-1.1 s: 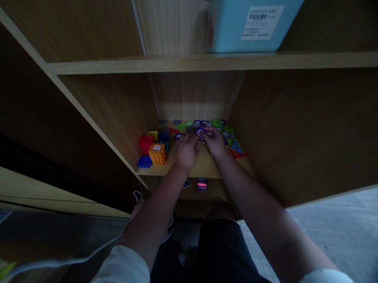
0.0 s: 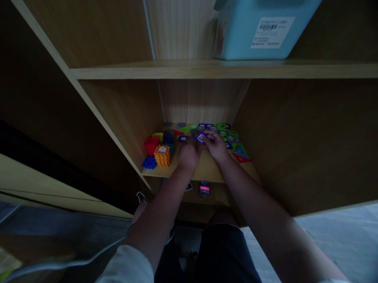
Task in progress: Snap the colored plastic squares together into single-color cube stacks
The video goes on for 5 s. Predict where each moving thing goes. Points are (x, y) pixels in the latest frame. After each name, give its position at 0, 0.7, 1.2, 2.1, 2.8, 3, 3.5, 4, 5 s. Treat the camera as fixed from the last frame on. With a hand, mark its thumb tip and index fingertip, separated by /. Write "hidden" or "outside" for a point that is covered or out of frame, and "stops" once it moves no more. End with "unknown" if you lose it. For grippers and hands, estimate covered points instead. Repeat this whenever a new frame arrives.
purple plastic square with white window: (201, 138) (198, 143) (209, 131) (184, 137) stops
left hand: (201, 147)/(194, 141) (194, 140)/(195, 143) (203, 148)/(208, 146) (213, 156)/(214, 150) stops
right hand: (202, 136)/(203, 133) (195, 148)/(193, 137) (203, 136)/(208, 126) (184, 141)/(181, 137) (183, 143)/(181, 137) (183, 142)/(181, 136) (183, 143)/(181, 137) (184, 143)/(182, 134) (183, 144)/(181, 138)

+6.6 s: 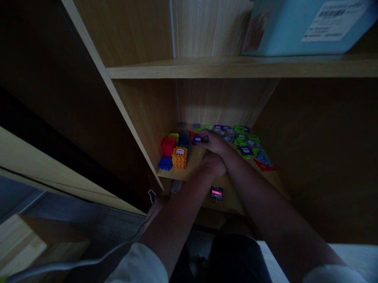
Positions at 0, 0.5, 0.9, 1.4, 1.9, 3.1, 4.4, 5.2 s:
right hand: (198, 144)/(199, 135) (197, 143)/(197, 136) (197, 144)/(197, 137) (197, 144)/(197, 138) (197, 145)/(197, 138) (198, 146)/(197, 138) (208, 131)/(207, 132) (238, 146)/(247, 141)

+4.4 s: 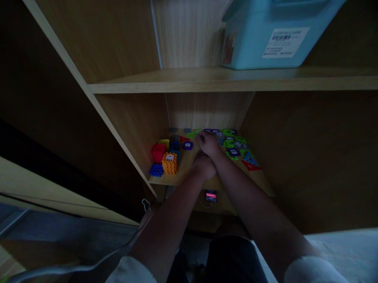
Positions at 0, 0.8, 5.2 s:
purple plastic square with white window: (234, 153) hidden (205, 159)
left hand: (220, 162)/(220, 157) (218, 159)/(215, 155) (214, 280)/(215, 264)
right hand: (198, 136)/(197, 137) (226, 148)/(235, 143) (204, 168)/(203, 156)

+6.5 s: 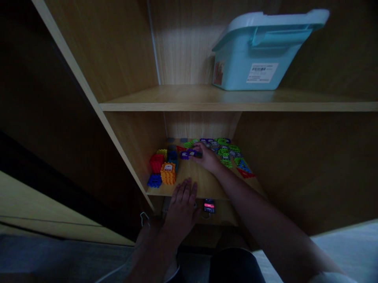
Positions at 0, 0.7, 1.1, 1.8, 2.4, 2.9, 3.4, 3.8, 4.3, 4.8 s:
purple plastic square with white window: (193, 153) (186, 153) (186, 153) (186, 154) (185, 151) (184, 153) stops
right hand: (191, 157)/(193, 146) (185, 157)/(186, 145) (185, 158)/(185, 147) (185, 159)/(185, 148) (185, 155)/(186, 144) (183, 158)/(184, 145) (185, 159)/(185, 148) (186, 158)/(186, 147) (185, 159)/(185, 148) (190, 151)/(190, 146)

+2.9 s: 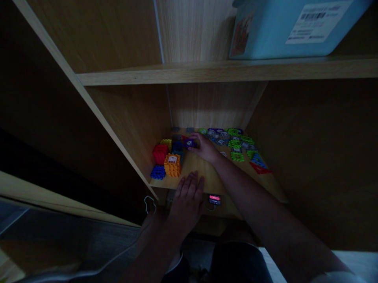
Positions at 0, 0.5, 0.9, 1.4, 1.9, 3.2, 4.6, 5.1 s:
left hand: (204, 200)/(203, 178) (204, 200)/(203, 178) (203, 199)/(203, 178) (203, 199)/(203, 178) (203, 199)/(203, 178) (203, 198)/(203, 178) (211, 201)/(205, 178) (223, 146)/(221, 144)
right hand: (189, 149)/(190, 135) (190, 150)/(191, 138) (191, 149)/(192, 136) (191, 150)/(191, 138) (196, 141)/(196, 136) (209, 137)/(217, 134) (229, 131)/(233, 133) (228, 132)/(237, 132)

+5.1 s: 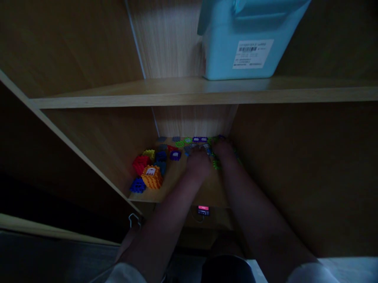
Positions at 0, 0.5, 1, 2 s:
left hand: (205, 156)/(204, 153) (202, 144)/(200, 143) (206, 143)/(202, 143) (202, 143)/(199, 142)
right hand: (213, 141)/(221, 140) (213, 137)/(219, 137) (211, 136)/(218, 134) (203, 143)/(204, 141)

